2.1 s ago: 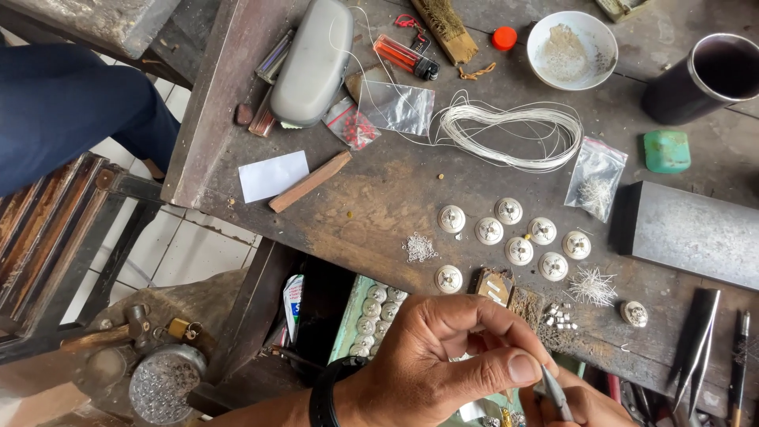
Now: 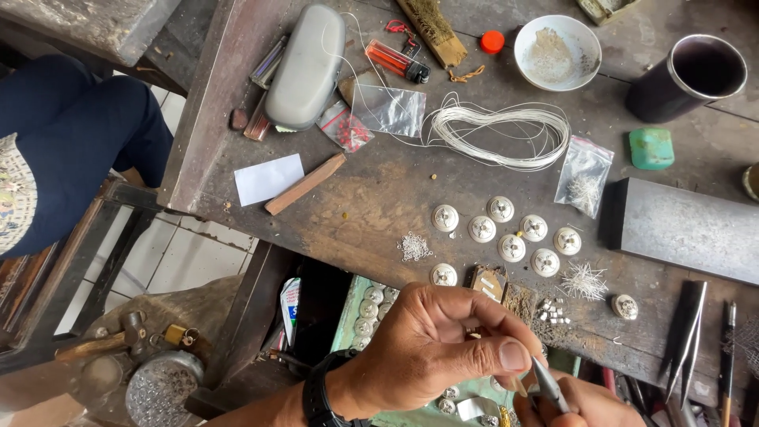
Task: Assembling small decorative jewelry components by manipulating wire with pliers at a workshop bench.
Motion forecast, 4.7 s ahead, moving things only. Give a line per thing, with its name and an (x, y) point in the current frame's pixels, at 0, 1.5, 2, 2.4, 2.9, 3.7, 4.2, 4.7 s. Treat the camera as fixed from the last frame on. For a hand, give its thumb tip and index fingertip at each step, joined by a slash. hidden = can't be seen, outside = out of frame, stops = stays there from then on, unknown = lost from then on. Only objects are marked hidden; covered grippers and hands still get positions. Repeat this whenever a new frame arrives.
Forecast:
steel needle-nose pliers: (548, 385) (557, 393) (563, 396) (562, 391) (562, 391) (562, 390) (562, 395) (563, 387)
right hand: (554, 405)/outside (565, 418)/(547, 413) (569, 414)/(557, 426) (567, 413)/(554, 414) (566, 413)/(557, 411) (566, 408)/(556, 410) (570, 399)/outside (565, 396)/(555, 425)

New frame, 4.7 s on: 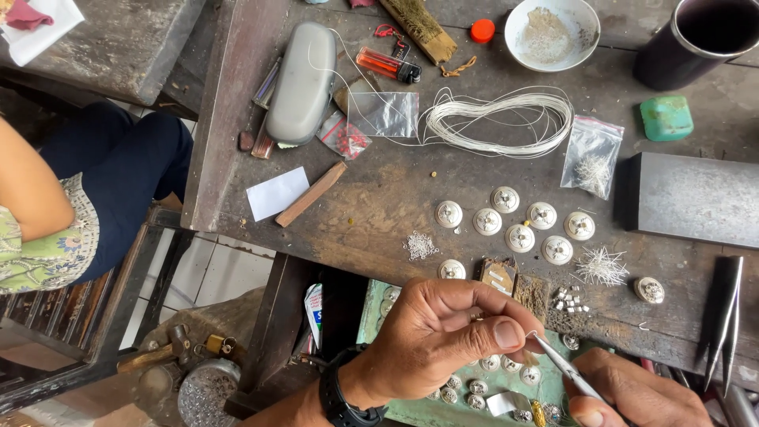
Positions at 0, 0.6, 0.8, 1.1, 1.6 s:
steel needle-nose pliers: (572, 374) (554, 369) (552, 369) stops
left hand: (518, 337)/(534, 325) (515, 328)/(529, 320) (513, 328)/(527, 319) (509, 323)/(524, 320) (510, 322)/(525, 325)
right hand: (571, 383)/(568, 413) (548, 367)/outside (544, 368)/outside (537, 373)/outside (535, 374)/outside

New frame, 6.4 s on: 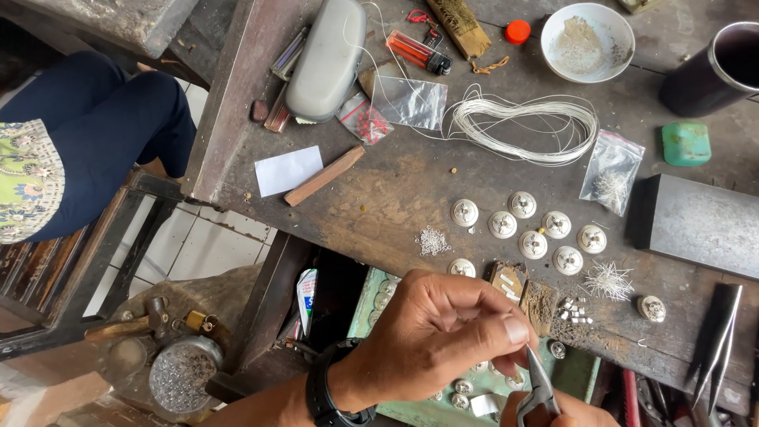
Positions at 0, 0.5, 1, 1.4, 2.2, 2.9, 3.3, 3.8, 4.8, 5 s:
steel needle-nose pliers: hidden hidden (541, 379) (542, 369) (541, 371) (549, 374) (551, 368) (568, 386) (564, 389) (561, 387)
left hand: (522, 328)/(534, 345) (526, 326)/(526, 342) (522, 322)/(522, 336) (520, 317)/(516, 328) (519, 315)/(523, 328) (524, 326)/(529, 334) (537, 322)/(542, 328) (545, 354)/(567, 331) (541, 351)/(551, 343) (542, 350)/(550, 343)

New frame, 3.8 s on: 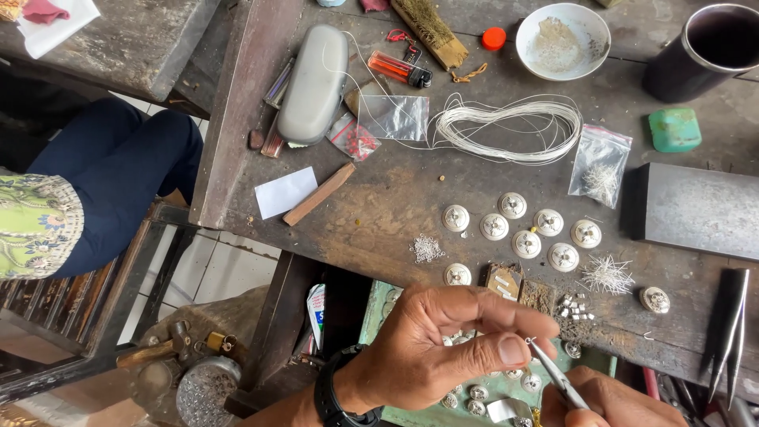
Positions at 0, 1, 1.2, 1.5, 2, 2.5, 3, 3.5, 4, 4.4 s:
steel needle-nose pliers: (561, 382) (559, 386) (558, 385) (558, 383) (558, 386) (559, 387) (560, 388) (517, 388) (500, 390) (525, 414)
left hand: (524, 351)/(548, 327) (521, 347)/(532, 339) (521, 347)/(531, 339) (523, 346)/(534, 339) (523, 347)/(531, 343) (526, 348)/(533, 343) (525, 350)/(533, 345) (443, 257)/(451, 255) (413, 244)/(428, 244) (494, 284)/(499, 271)
right hand: (565, 382)/outside (536, 396)/outside (540, 396)/outside (546, 393)/outside (538, 413)/outside (552, 416)/outside (540, 398)/outside (526, 408)/(521, 425) (505, 416)/(505, 422) outside

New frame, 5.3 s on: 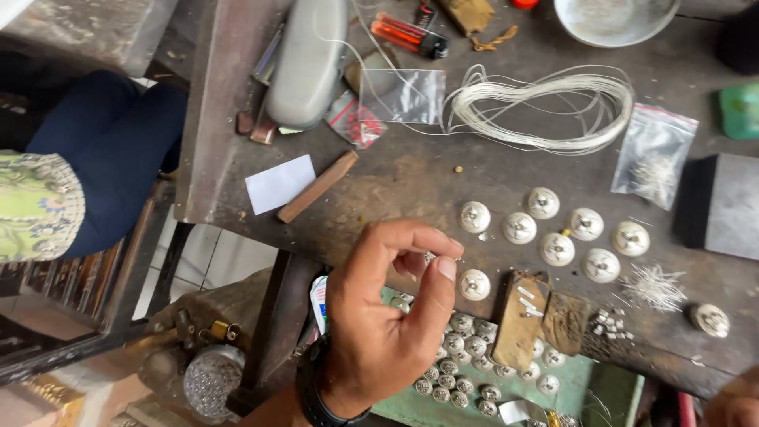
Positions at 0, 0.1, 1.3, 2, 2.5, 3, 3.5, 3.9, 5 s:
steel needle-nose pliers: hidden hidden (670, 288) outside outside outside (721, 405) (741, 416) outside
left hand: (441, 260)/(447, 251) (425, 242)/(430, 235) (565, 426)/outside outside outside/(617, 426) (603, 405)/(606, 413) (596, 395)/(602, 413) (612, 414)/(607, 425) outside
right hand: (743, 401)/(743, 387) (734, 387)/(737, 379) (671, 319)/(705, 332) (730, 329)/outside (734, 335)/outside outside outside outside outside

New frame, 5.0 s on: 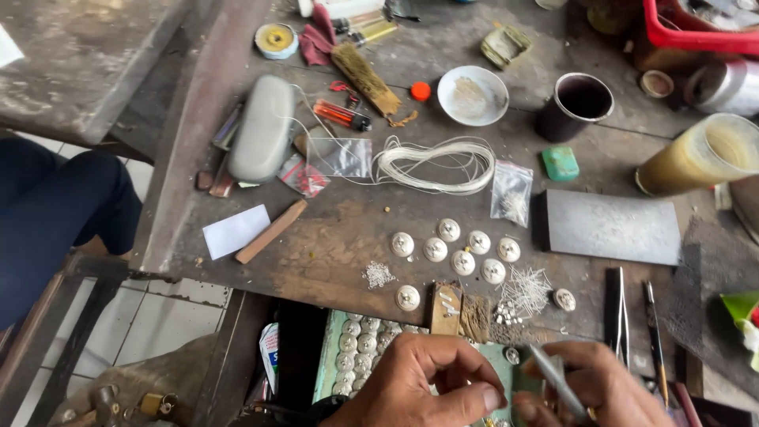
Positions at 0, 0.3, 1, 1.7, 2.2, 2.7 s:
steel needle-nose pliers: (555, 380) hidden hidden hidden hidden (483, 381)
left hand: (494, 393)/(496, 396) (502, 386)/(500, 385) (504, 389)/(504, 385) (445, 337)/(451, 334) (444, 342)/(450, 341) (443, 343)/(449, 342)

